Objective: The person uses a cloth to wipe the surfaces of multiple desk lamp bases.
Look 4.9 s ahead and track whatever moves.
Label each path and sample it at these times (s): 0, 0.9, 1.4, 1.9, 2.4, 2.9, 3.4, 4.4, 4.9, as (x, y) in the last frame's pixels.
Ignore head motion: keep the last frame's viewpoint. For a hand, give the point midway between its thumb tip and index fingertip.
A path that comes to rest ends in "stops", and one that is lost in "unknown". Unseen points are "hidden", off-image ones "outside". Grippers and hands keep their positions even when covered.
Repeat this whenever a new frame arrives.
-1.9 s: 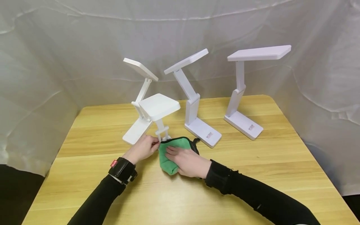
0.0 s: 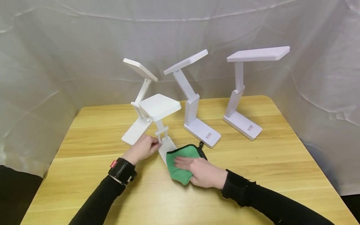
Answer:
green cloth with black trim: (184, 162) (191, 164) (183, 154) (191, 168) (187, 161) (183, 163) (184, 162) (187, 164) (199, 167)
white folding desk lamp: (161, 131) (161, 131) (162, 131) (161, 131) (161, 131) (161, 131) (161, 131) (161, 131) (151, 141)
left hand: (161, 145) (162, 146) (163, 145) (163, 146) (163, 146) (163, 146) (162, 146) (162, 146) (155, 154)
right hand: (183, 169) (187, 158) (179, 150) (188, 162) (181, 162) (182, 175) (178, 167) (182, 170) (191, 157)

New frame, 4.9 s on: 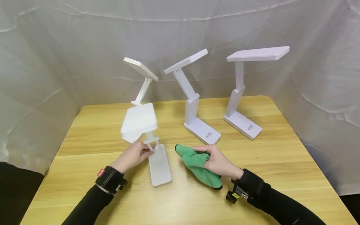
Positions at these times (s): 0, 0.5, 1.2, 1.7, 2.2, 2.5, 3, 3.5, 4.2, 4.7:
green cloth with black trim: (199, 166) (190, 166) (186, 166) (184, 167) (184, 168) (184, 169) (184, 169) (187, 163) (190, 158) (193, 158)
white folding desk lamp: (151, 139) (121, 148) (117, 147) (93, 136) (83, 114) (82, 111) stops
white folding desk lamp: (137, 103) (137, 103) (137, 103) (137, 103) (137, 103) (137, 103) (137, 103) (137, 103) (137, 105) (140, 118)
left hand: (155, 153) (131, 158) (129, 173) (106, 160) (99, 142) (98, 137) (97, 137) (102, 127) (144, 128) (151, 140)
right hand: (190, 156) (185, 152) (180, 152) (178, 153) (178, 155) (177, 155) (177, 155) (182, 149) (189, 142) (190, 142)

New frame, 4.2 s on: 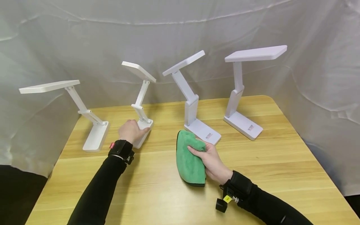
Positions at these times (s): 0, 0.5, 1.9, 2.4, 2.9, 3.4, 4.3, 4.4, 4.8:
green cloth with black trim: (190, 159) (193, 159) (176, 156) (184, 163) (175, 157) stops
white folding desk lamp: (137, 107) (140, 120) (153, 134) stops
left hand: (144, 130) (151, 142) (160, 152) (161, 152) (161, 153) stops
right hand: (189, 143) (189, 143) (171, 160) (181, 168) (172, 162) (174, 160) (172, 159) (173, 163) (169, 158)

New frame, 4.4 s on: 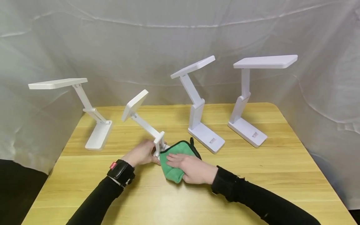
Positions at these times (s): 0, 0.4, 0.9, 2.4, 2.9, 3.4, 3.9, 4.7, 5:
green cloth with black trim: (178, 160) (180, 158) (177, 159) (186, 163) (190, 167) (181, 158) (188, 160) (184, 159) (184, 163)
right hand: (176, 167) (172, 160) (173, 164) (183, 167) (188, 172) (179, 163) (186, 164) (181, 164) (182, 168)

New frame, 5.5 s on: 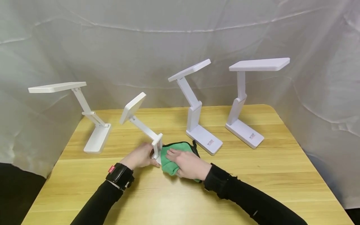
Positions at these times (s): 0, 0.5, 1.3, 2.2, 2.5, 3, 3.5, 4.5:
green cloth with black trim: (179, 159) (189, 162) (189, 161) (183, 160) (180, 166) (182, 160) (191, 166) (193, 163)
right hand: (174, 162) (184, 165) (184, 164) (176, 162) (177, 172) (175, 164) (188, 171) (185, 165)

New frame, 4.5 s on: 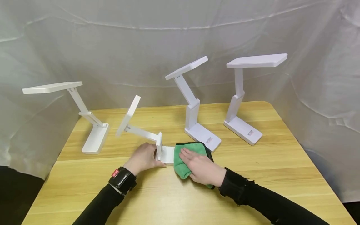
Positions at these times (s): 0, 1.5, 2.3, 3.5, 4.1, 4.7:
green cloth with black trim: (192, 161) (196, 163) (195, 161) (181, 162) (185, 162) (191, 160)
right hand: (184, 163) (186, 162) (183, 161) (171, 160) (174, 159) (179, 160)

